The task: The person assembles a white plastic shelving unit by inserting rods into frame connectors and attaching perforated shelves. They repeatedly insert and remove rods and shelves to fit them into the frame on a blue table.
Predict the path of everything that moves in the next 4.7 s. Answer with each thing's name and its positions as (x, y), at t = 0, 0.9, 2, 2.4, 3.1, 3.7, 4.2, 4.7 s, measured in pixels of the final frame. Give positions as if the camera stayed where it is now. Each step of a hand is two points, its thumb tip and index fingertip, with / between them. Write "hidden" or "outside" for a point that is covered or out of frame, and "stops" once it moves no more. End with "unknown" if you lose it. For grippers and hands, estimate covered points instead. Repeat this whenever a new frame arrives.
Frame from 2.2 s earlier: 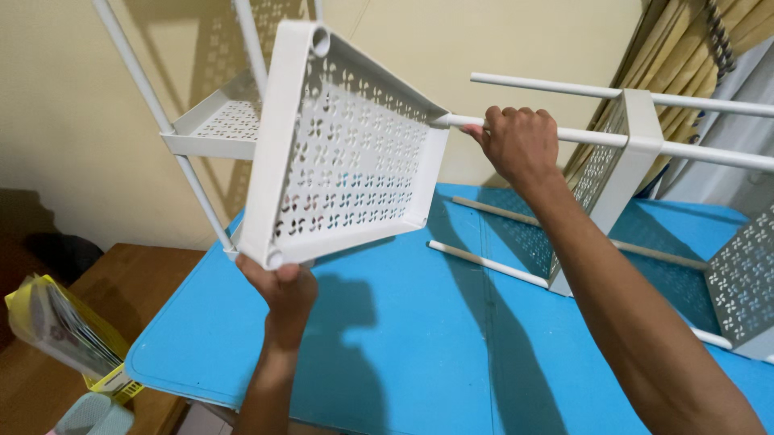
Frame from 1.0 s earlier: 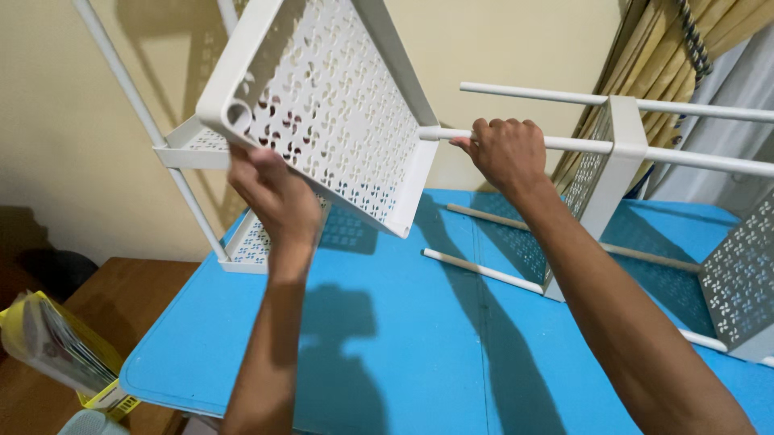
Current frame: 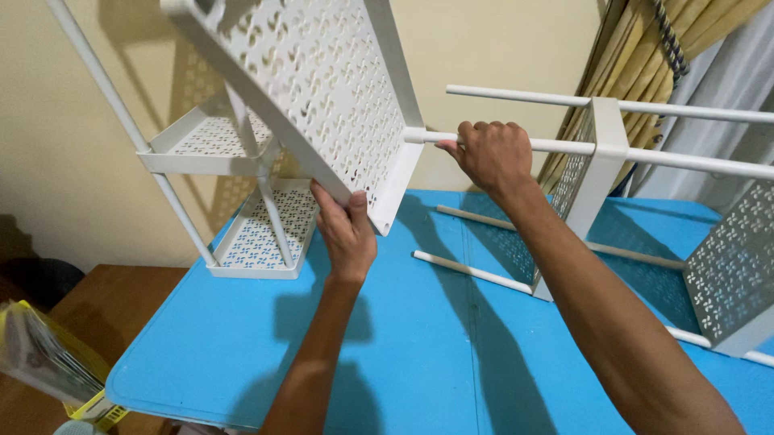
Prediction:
white perforated shelf tray: (327, 85) (379, 60) (378, 59) (383, 67) (398, 69) stops
white shelving unit with rods: (597, 196) (602, 196) (603, 200) (603, 203) (606, 204) (608, 198) (612, 196) (615, 194)
left hand: (359, 190)/(319, 166) (367, 47)/(342, 48) (396, 154)/(368, 142) (397, 125)/(360, 113) (411, 83)/(368, 74) (412, 108)/(366, 109) (423, 109)/(337, 35) (412, 100)/(380, 17)
right hand: (439, 146)/(475, 151) (438, 156)/(475, 159) (435, 159)/(472, 160) (434, 167)/(471, 165) (435, 174)/(472, 170) (439, 181)/(477, 175) stops

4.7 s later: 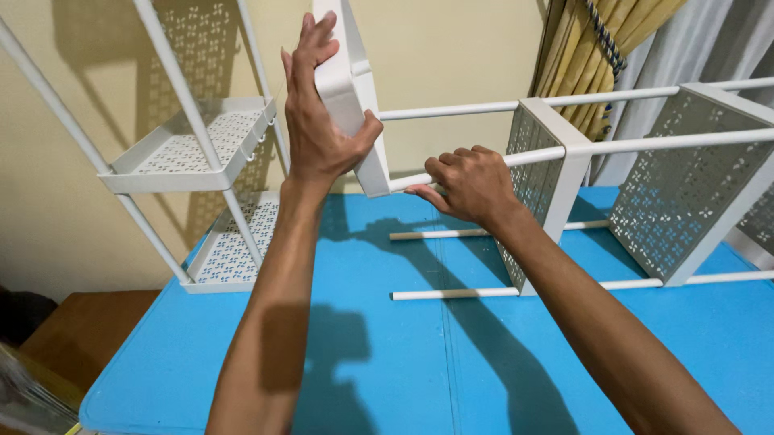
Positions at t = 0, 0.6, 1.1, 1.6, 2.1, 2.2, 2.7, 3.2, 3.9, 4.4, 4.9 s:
white perforated shelf tray: (351, 87) (349, 105) (360, 141) (362, 145) (354, 116) (352, 115) (358, 141) (360, 145) (353, 116) (359, 137) (359, 138)
left hand: (370, 115)/(329, 40) (367, 106)/(330, 50) (363, 101)/(329, 73) (364, 101)/(328, 70) (368, 106)/(330, 56) (367, 109)/(329, 57) (361, 100)/(323, 68) (361, 104)/(324, 72) (366, 101)/(328, 51) (362, 96)/(330, 67) (368, 100)/(327, 55)
right hand: (407, 190)/(444, 184) (412, 200)/(450, 190) (416, 210)/(451, 193) (418, 215)/(453, 195) (418, 212)/(453, 195) (418, 214)/(455, 195) (418, 212)/(452, 192) (419, 215)/(455, 192) (416, 208)/(452, 190) stops

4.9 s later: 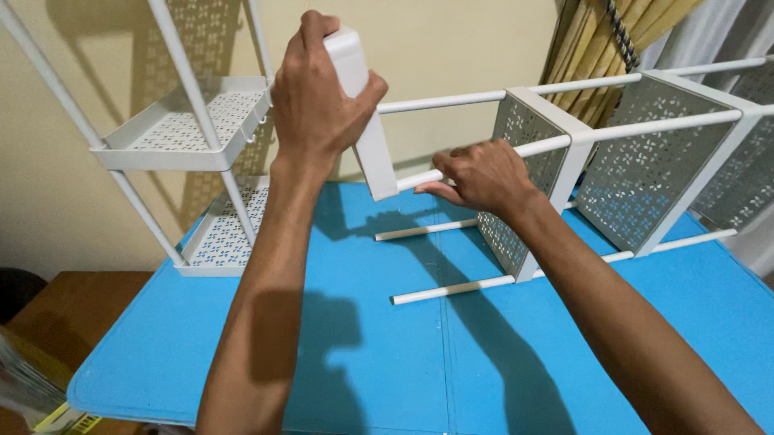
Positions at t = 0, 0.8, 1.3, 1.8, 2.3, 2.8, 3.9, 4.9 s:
white perforated shelf tray: (362, 115) (360, 118) (363, 120) (360, 111) (352, 103) (347, 103) (350, 119) (351, 159)
left hand: (372, 75)/(331, 25) (364, 70)/(325, 35) (364, 73)/(327, 39) (388, 100)/(319, 29) (367, 96)/(311, 25) (363, 96)/(305, 26) (359, 100)/(316, 37) (352, 112)/(310, 73)
right hand: (418, 190)/(453, 176) (415, 192)/(453, 175) (418, 198)/(452, 187) (411, 196)/(463, 198) (411, 196)/(447, 184) (400, 188)/(459, 189) (402, 199)/(439, 183) (395, 197)/(440, 182)

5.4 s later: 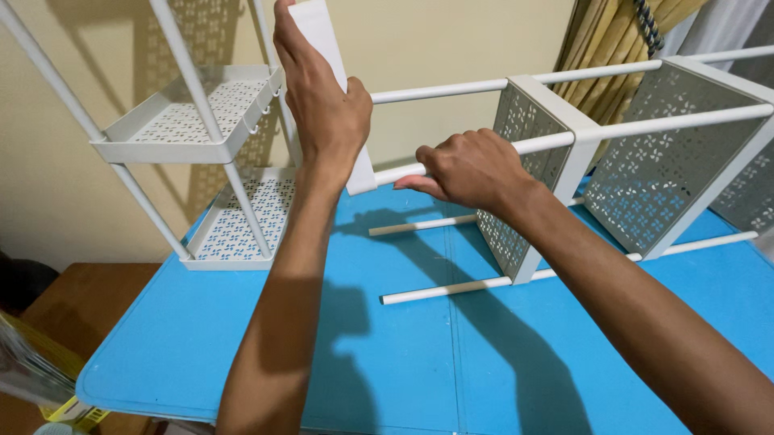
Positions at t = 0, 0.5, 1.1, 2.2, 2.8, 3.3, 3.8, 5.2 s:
white perforated shelf tray: (335, 85) (323, 72) (314, 73) (325, 89) (307, 149) (312, 196) (316, 223) (334, 258)
white shelving unit with rods: (573, 170) (574, 169) (574, 167) (575, 166) (578, 166) (583, 162) (599, 156) (593, 171)
left hand: (344, 79)/(283, 5) (342, 88)/(268, 22) (342, 105)/(258, 63) (329, 82)/(259, 21) (283, 132)/(215, 90) (287, 194)/(230, 165) (295, 236)/(237, 213) (300, 303)/(278, 288)
right hand: (399, 189)/(444, 175) (400, 187)/(441, 173) (401, 187)/(441, 173) (398, 184)/(441, 172) (404, 182)/(448, 169) (412, 175)/(446, 157) (436, 161)/(460, 145) (353, 333)/(364, 280)

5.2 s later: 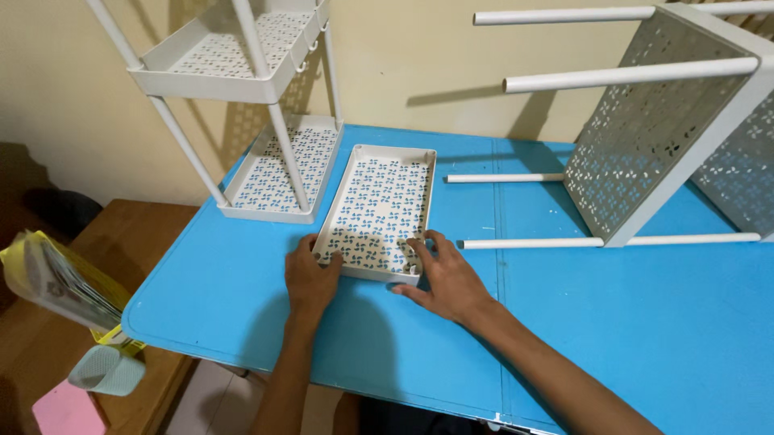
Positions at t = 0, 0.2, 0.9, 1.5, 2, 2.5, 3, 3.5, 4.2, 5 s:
white perforated shelf tray: (380, 210) (375, 208) (368, 197) (395, 194) (537, 178) stops
white shelving unit with rods: (695, 133) (695, 133) (695, 133) (695, 133) (695, 133) (695, 133) (647, 152) (641, 155) (641, 155) (624, 151)
left hand: (339, 255)/(317, 238) (332, 247)/(314, 234) (341, 250)/(304, 225) (375, 247)/(347, 214) (505, 223)/(506, 174) (620, 129)/(652, 56) (597, 102)/(587, 95) (597, 121)/(559, 116) (608, 127)/(563, 115) (560, 93)/(579, 78)
right hand: (396, 291)/(410, 237) (394, 281)/(407, 239) (391, 268)/(405, 229) (484, 263)/(490, 234) (666, 180)/(746, 150) (678, 150)/(719, 131) (643, 139)/(656, 133) (644, 142)/(658, 139) (639, 147)/(655, 140) (641, 120)/(742, 40)

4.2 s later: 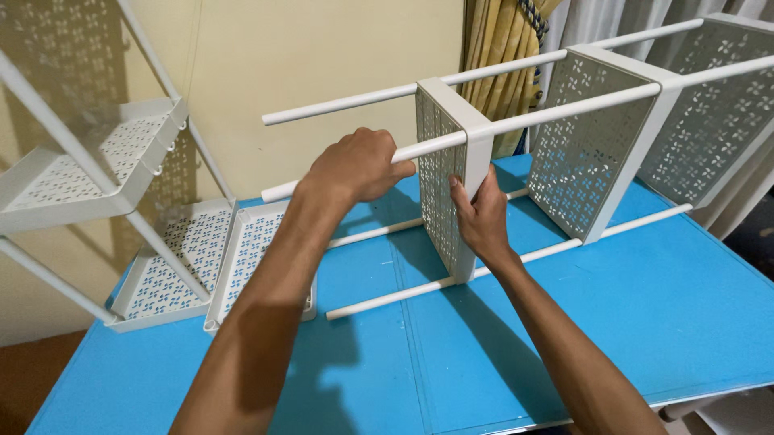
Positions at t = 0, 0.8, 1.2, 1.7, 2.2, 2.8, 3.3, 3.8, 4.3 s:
white shelving unit with rods: (479, 176) (462, 177) stops
left hand: (414, 172)/(382, 168) (372, 153)/(379, 140) (389, 157)/(372, 152) (393, 165)/(369, 161) (385, 167)/(366, 171) (370, 166)/(341, 158) (378, 165)/(333, 174) (379, 159)/(340, 181) (373, 166)/(355, 140)
right hand: (452, 178)/(464, 170) (435, 161)/(465, 98) (443, 160)/(448, 114) (441, 165)/(446, 118) (442, 165)/(448, 116) (437, 173)/(451, 117) stops

